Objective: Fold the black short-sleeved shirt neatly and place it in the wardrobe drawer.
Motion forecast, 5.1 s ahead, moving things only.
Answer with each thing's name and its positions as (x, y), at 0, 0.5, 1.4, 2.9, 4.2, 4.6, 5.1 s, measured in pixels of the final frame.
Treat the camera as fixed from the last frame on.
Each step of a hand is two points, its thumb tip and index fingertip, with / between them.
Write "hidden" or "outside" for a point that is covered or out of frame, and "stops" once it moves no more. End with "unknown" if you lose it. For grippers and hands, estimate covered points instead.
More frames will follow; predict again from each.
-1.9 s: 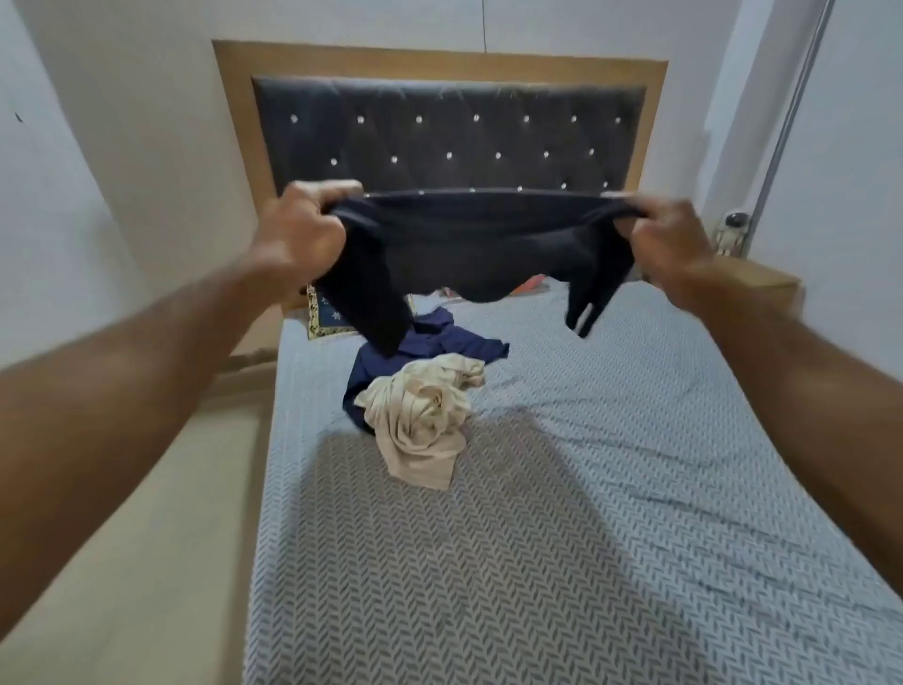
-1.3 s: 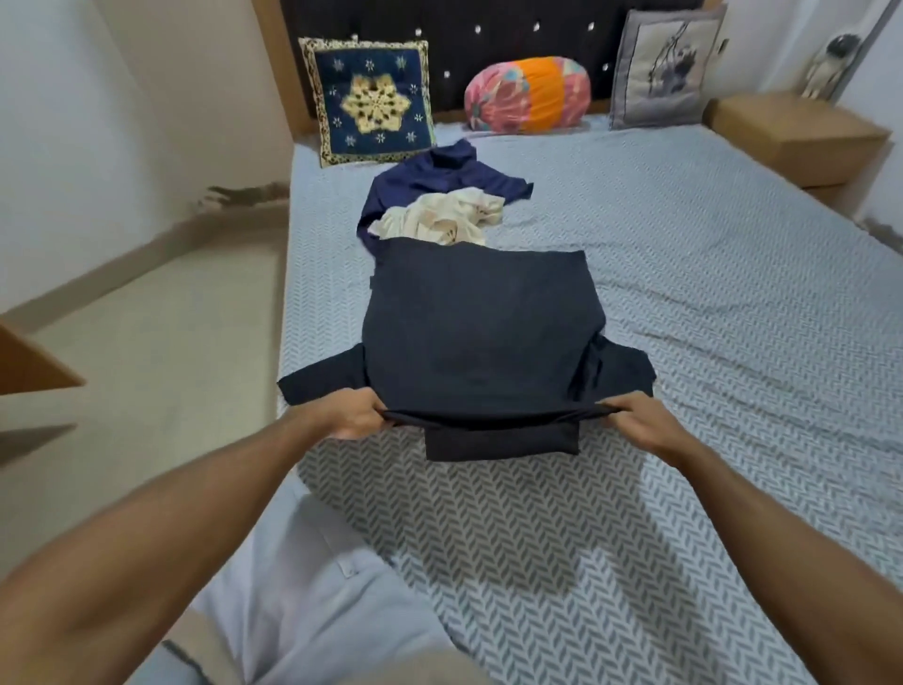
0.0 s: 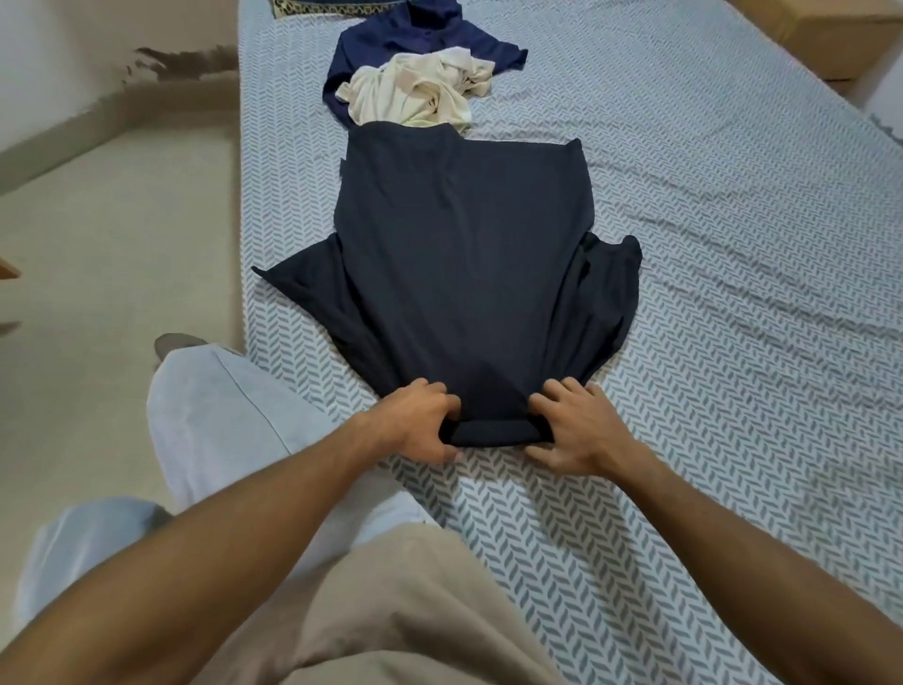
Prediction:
black short-sleeved shirt: (466, 282) (451, 266) (408, 267) (420, 267) (450, 276) (454, 261) (461, 278)
left hand: (459, 452)/(450, 420) (294, 314)/(293, 306) (227, 309)/(231, 314) (230, 326)/(222, 330) (583, 401)/(572, 378) (577, 390)/(570, 384) (595, 402)/(593, 409)
right hand: (524, 447)/(538, 419) (346, 343)/(356, 328) (296, 395)/(274, 372) (264, 269)/(273, 234) (631, 327)/(639, 322) (625, 283)/(642, 291) (728, 345)/(722, 343)

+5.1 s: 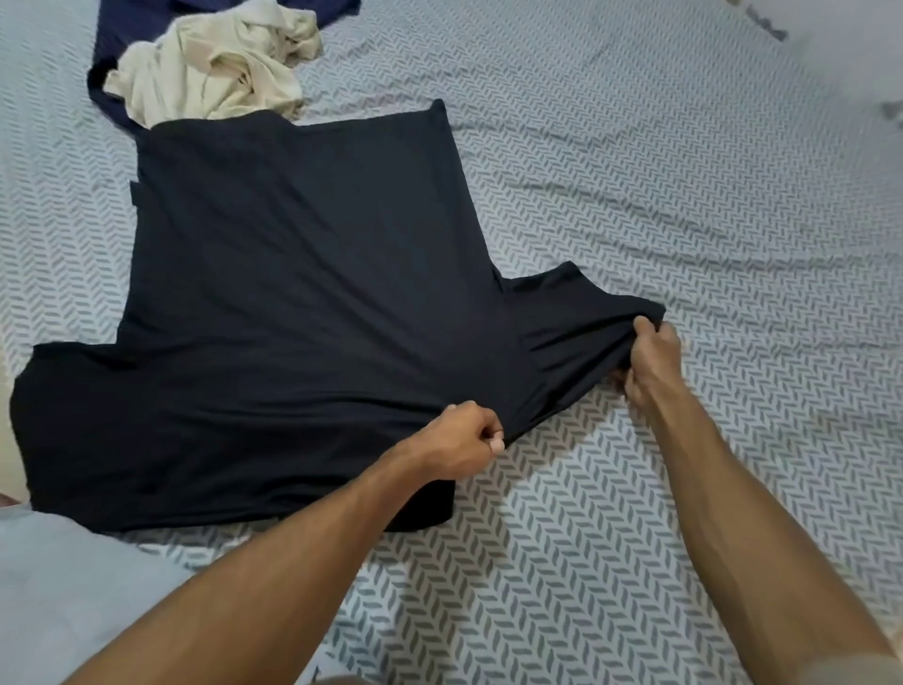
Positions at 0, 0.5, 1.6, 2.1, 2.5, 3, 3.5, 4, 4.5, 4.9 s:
black short-sleeved shirt: (310, 318) (322, 317) (380, 306) (376, 314) (350, 327) (311, 299) (290, 295) (295, 293) (292, 295) (266, 308)
left hand: (499, 439)/(498, 448) (523, 458)/(507, 448) (436, 98)/(441, 96) (443, 94)/(434, 61) (291, 226)/(286, 207) (172, 264)/(141, 269) (141, 263)/(114, 267) (121, 260)/(124, 260) (5, 465)/(20, 467) (21, 476)/(11, 490)
right hand: (636, 322)/(630, 320) (531, 280)/(536, 264) (508, 253)/(521, 264) (503, 253)/(518, 264) (462, 238)/(475, 228) (184, 145)/(169, 148) (138, 124)/(129, 127) (118, 177)/(95, 123) (71, 357)/(57, 333) (51, 355)/(38, 358)

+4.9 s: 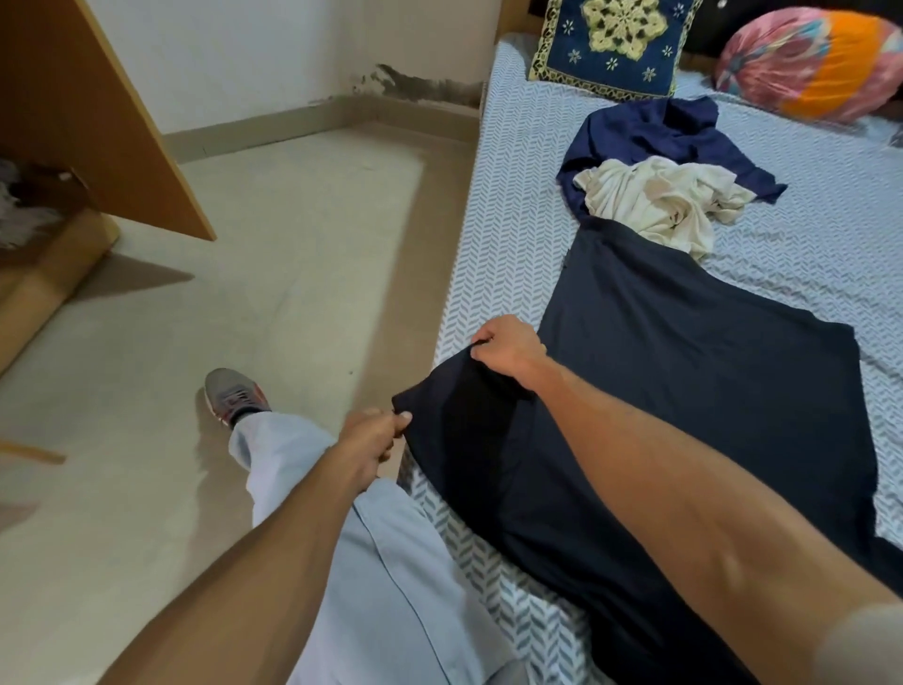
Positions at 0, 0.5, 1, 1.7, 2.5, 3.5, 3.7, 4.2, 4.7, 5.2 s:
black short-sleeved shirt: (684, 438) (744, 496) (737, 481) (748, 501) (734, 485) (728, 440) (745, 439) (749, 459) (743, 504) (762, 500)
left hand: (409, 420)/(403, 427) (610, 438)/(595, 438) (711, 595)/(719, 546) (564, 600)/(591, 537) (612, 504)/(604, 497) (629, 225)/(613, 221) (692, 238)/(693, 239) (705, 279)/(693, 270) (631, 488)/(599, 488) (604, 577)/(589, 558)
right hand: (484, 354)/(472, 350) (628, 394)/(626, 387) (750, 468)/(738, 482) (737, 550)/(753, 539) (682, 419)/(684, 400) (633, 417)/(648, 428) (639, 419)/(650, 429) (644, 421)/(651, 432) (738, 449)/(737, 466) (734, 526)/(778, 521)

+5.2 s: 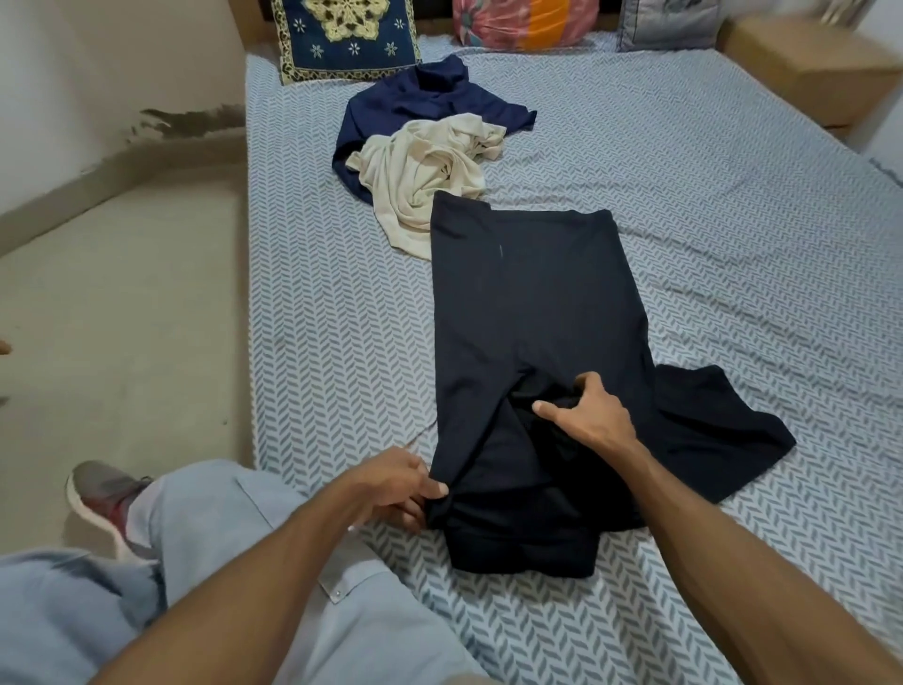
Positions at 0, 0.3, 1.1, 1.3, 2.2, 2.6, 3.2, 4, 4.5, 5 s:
black short-sleeved shirt: (543, 374) (546, 381) (554, 384) (552, 389) (551, 388) (535, 382) (529, 384) (515, 389) stops
left hand: (443, 494)/(420, 484) (444, 529)/(427, 493) (435, 507)/(446, 477) (417, 507)/(412, 505) (466, 517)/(448, 488) (546, 501)/(550, 452) (518, 379)/(519, 417) (459, 459)/(445, 422) (445, 457)/(441, 423) (514, 376)/(510, 362)
right hand: (535, 404)/(578, 385) (547, 456)/(570, 458) (506, 530)/(502, 496) (496, 552)/(503, 539) (578, 460)/(583, 445) (750, 437)/(767, 445) (512, 453)/(515, 438) (523, 496)/(504, 454) (618, 511)/(590, 471) (552, 365)/(550, 359)

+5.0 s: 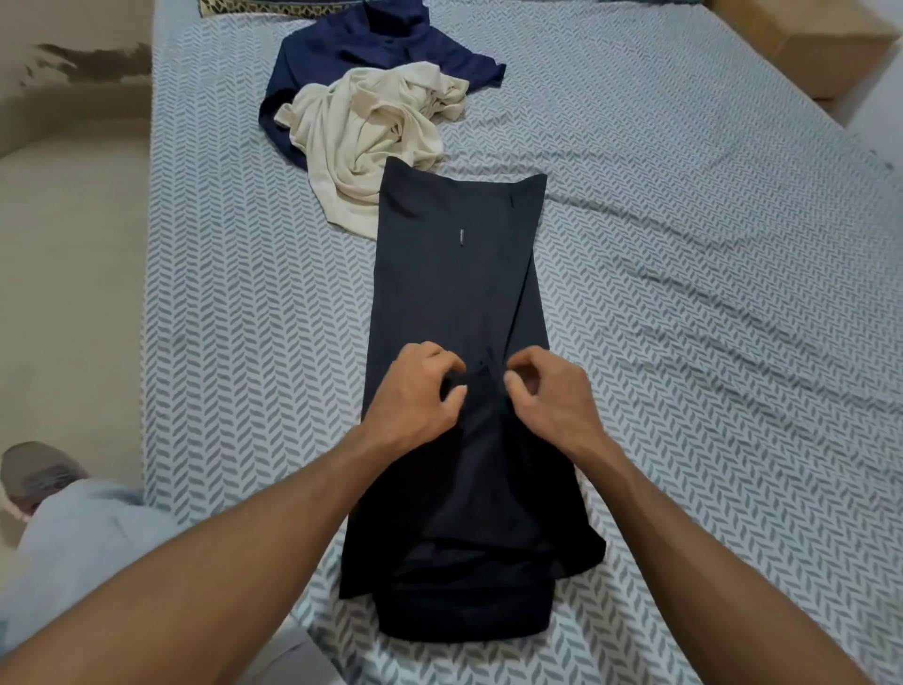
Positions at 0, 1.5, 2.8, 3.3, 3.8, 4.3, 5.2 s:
black short-sleeved shirt: (463, 403) (463, 383) (462, 397) (459, 395) (458, 361) (460, 343) (464, 366)
left hand: (465, 388)/(460, 370) (441, 404)/(427, 390) (395, 502)/(356, 503) (377, 330)/(362, 329) (406, 192)/(390, 204) (404, 172)/(393, 181) (396, 240)/(395, 232)
right hand: (510, 374)/(508, 365) (468, 210)/(465, 200) (577, 552)/(566, 512) (524, 305)/(537, 304) (503, 189)/(516, 215) (523, 181)/(524, 204) (540, 239)/(539, 241)

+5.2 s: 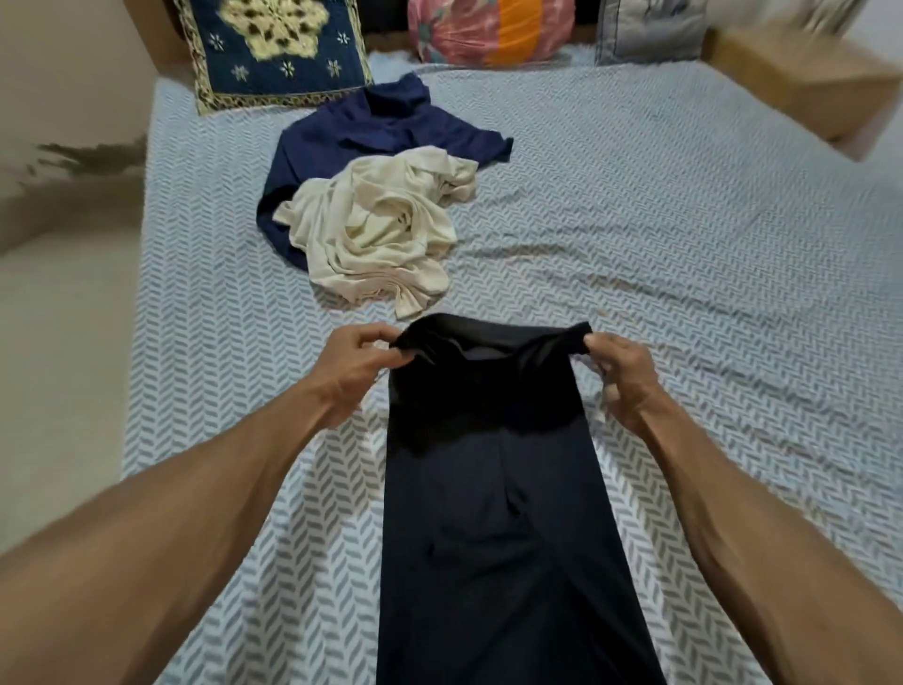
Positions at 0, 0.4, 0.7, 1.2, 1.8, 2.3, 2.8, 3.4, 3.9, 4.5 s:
black short-sleeved shirt: (501, 501) (503, 547) (500, 547) (507, 579) outside outside (518, 674) outside (462, 548) (413, 519)
left hand: (414, 359)/(413, 352) (385, 430)/(384, 407) (414, 374)/(385, 359) (393, 400)/(383, 395) outside outside (386, 567)/(373, 580) (438, 658)/(424, 625) (345, 539)/(295, 481) (291, 614)/(294, 565)
right hand: (578, 341)/(580, 349) (598, 421)/(591, 416) (555, 368)/(565, 356) (576, 374)/(575, 372) outside outside (614, 555)/(630, 566) outside/(602, 635) (570, 557)/(552, 501) (502, 574)/(501, 509)

